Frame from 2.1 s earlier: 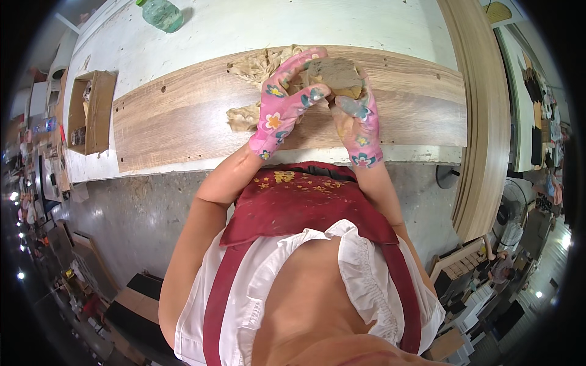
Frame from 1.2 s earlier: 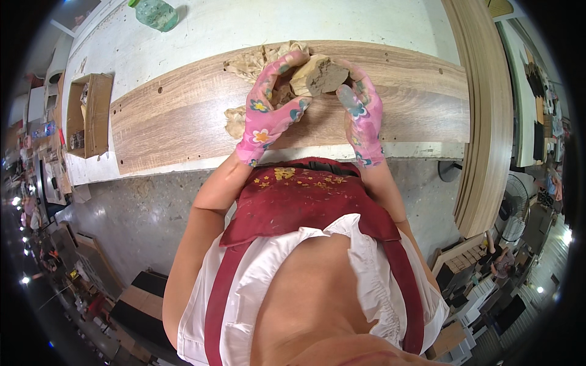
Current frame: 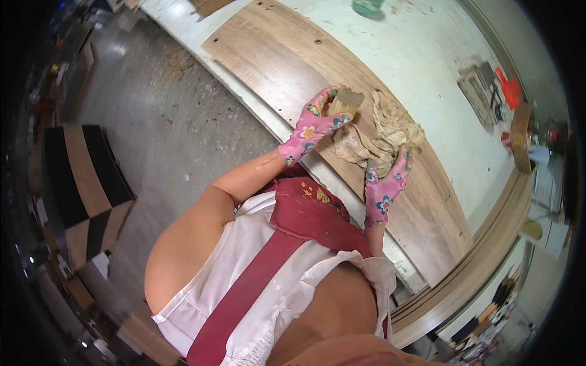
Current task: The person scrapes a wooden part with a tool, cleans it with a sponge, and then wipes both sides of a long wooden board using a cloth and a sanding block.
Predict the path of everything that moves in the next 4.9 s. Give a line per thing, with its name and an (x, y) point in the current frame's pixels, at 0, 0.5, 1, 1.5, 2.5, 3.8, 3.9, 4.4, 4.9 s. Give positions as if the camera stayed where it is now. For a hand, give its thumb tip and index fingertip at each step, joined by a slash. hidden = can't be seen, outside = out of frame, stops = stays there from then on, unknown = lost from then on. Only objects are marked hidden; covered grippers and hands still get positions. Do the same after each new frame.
stained yellow sponge: (344, 103) (289, 87) (272, 84) (194, 76) (180, 49) (128, 67) (130, 52) (129, 0) (150, 1)
crumpled beige cloth: (380, 135) (377, 138) (345, 105) (317, 55) outside (303, 2) stops
left hand: (352, 118)/(346, 89) (293, 100)/(286, 72) (276, 91)/(270, 74) (194, 82)/(191, 69) (182, 52)/(179, 43) (131, 67)/(127, 67) (134, 50)/(130, 50) outside (151, 0)/(147, 5)
right hand: (371, 162)/(404, 147) (379, 161)/(424, 158) (353, 130)/(372, 102) (334, 66)/(341, 39) (271, 11)/(278, 3) (268, 11)/outside (274, 11)/(280, 1) (316, 11)/(335, 8) outside

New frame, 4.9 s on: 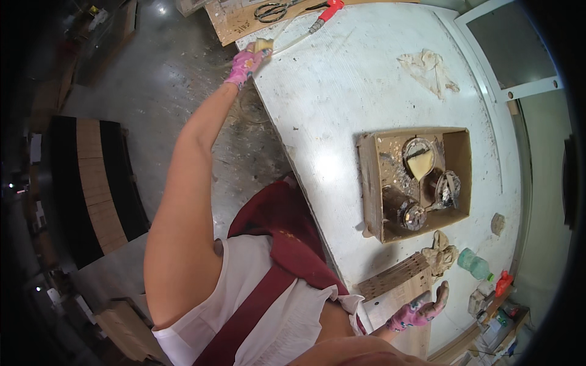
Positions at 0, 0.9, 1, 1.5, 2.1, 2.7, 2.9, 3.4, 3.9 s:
stained yellow sponge: (263, 46) (272, 14) (274, 15) (273, 23) (267, 15) (325, 102) (339, 137) (386, 145) (400, 178)
large metal scissors: (275, 11) (275, 11) (275, 11) (275, 11) (284, 13) (359, 116) (378, 156) (376, 213) (389, 214)
left hand: (268, 50)/(254, 46) (270, 24)/(271, 7) (274, 25)/(276, 7) (267, 32)/(267, 16) (264, 24)/(267, 19) (328, 125)/(342, 102) (336, 160)/(353, 135) (378, 151)/(393, 135) (384, 198)/(415, 159)
right hand: (430, 296)/(445, 291) (327, 145)/(336, 127) (324, 140)/(333, 121) (289, 104)/(293, 91) (307, 123)/(310, 112) (333, 124)/(352, 116) (352, 152)/(364, 146) (352, 213)/(364, 212) (364, 218)/(390, 224)

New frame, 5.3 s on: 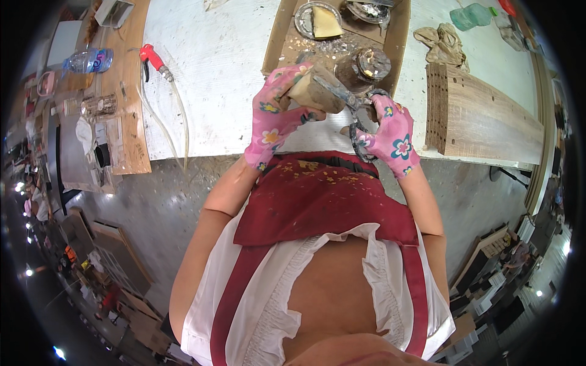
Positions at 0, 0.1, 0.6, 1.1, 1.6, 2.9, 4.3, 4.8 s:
stained yellow sponge: (316, 90) (314, 91) (311, 100) (307, 96) (301, 88) (305, 83) (316, 105) (313, 101)
left hand: (321, 115)/(307, 68) (320, 114)/(305, 68) (308, 118)/(310, 77) (300, 119)/(303, 71) (305, 109)/(291, 70) (286, 88)/(294, 66) (299, 101)/(310, 80) (296, 87)/(306, 72)
right hand: (357, 130)/(370, 96) (357, 130)/(369, 98) (354, 129)/(368, 96) (356, 128)/(369, 103) (349, 130)/(368, 109) (360, 139)/(377, 99) (353, 135)/(372, 99) (355, 128)/(370, 110)

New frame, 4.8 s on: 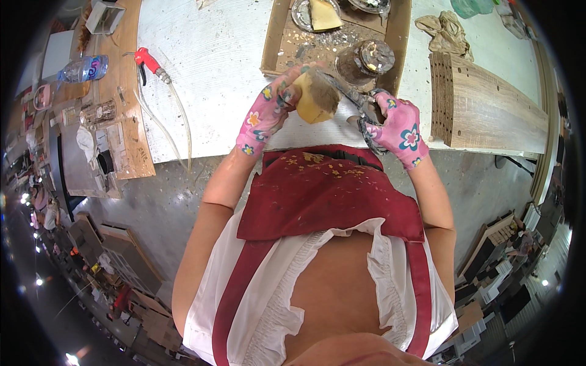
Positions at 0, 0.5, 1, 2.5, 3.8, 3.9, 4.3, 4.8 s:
stained yellow sponge: (316, 97) (300, 80) (308, 93) (289, 71) (314, 76) (312, 77) (299, 67) (299, 72)
large metal scissors: (360, 102) (360, 92) (360, 95) (365, 90) (349, 92) (350, 92) (368, 83) (354, 84)
left hand: (297, 85)/(307, 67) (310, 101)/(293, 60) (312, 113)/(305, 71) (275, 82)/(290, 54) (308, 91)/(307, 63) (306, 90)/(306, 64) (293, 78)/(291, 51) (283, 75)/(289, 54)
right hand: (360, 123)/(375, 104) (359, 118)/(378, 100) (360, 122)/(377, 88) (359, 123)/(385, 83) (358, 116)/(373, 85) (359, 114)/(372, 88) (361, 106)/(385, 93) (359, 109)/(376, 77)

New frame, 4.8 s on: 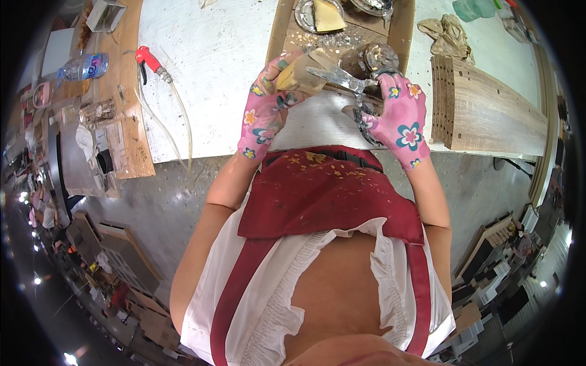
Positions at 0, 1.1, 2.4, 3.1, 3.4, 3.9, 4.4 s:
stained yellow sponge: (304, 73) (306, 89) (291, 62) (309, 81) (310, 82) (303, 74) (297, 70)
large metal scissors: (358, 87) (355, 93) (375, 99) (357, 101) (354, 99) (364, 94) (366, 98)
left hand: (288, 77)/(294, 55) (306, 103)/(299, 67) (286, 83)/(279, 46) (307, 99)/(304, 67) (308, 98)/(303, 67) (297, 89)/(294, 61) (293, 88)/(285, 50)
right hand: (363, 112)/(380, 80) (353, 122)/(374, 92) (365, 128)/(378, 110) (356, 126)/(378, 89) (354, 123)/(375, 94) (358, 118)/(376, 109) (354, 126)/(376, 100)

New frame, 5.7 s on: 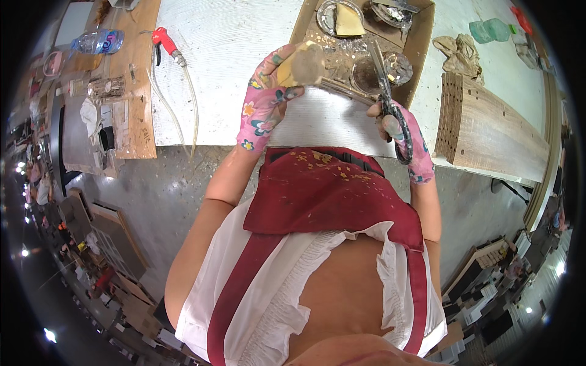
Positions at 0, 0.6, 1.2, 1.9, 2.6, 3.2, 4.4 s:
stained yellow sponge: (301, 66) (312, 80) (294, 79) (171, 157) (169, 166) (288, 73) (362, 117)
large metal scissors: (385, 94) (377, 107) (380, 104) (198, 113) (144, 97) stops
brown-stained jar with lid: (383, 71) (383, 71) (383, 71) (383, 71) (383, 71) (383, 71) (460, 19)
left hand: (296, 85)/(289, 48) (282, 70)/(311, 67) (264, 75)/(296, 68) (165, 171)/(174, 148) (162, 181)/(171, 158) (267, 84)/(279, 57) (381, 145)/(337, 88)
right hand: (378, 119)/(373, 116) (362, 131)/(376, 111) (409, 106)/(360, 116) (205, 124)/(205, 114) (155, 128)/(151, 123) (369, 125)/(391, 95) (473, 20)/(484, 10)

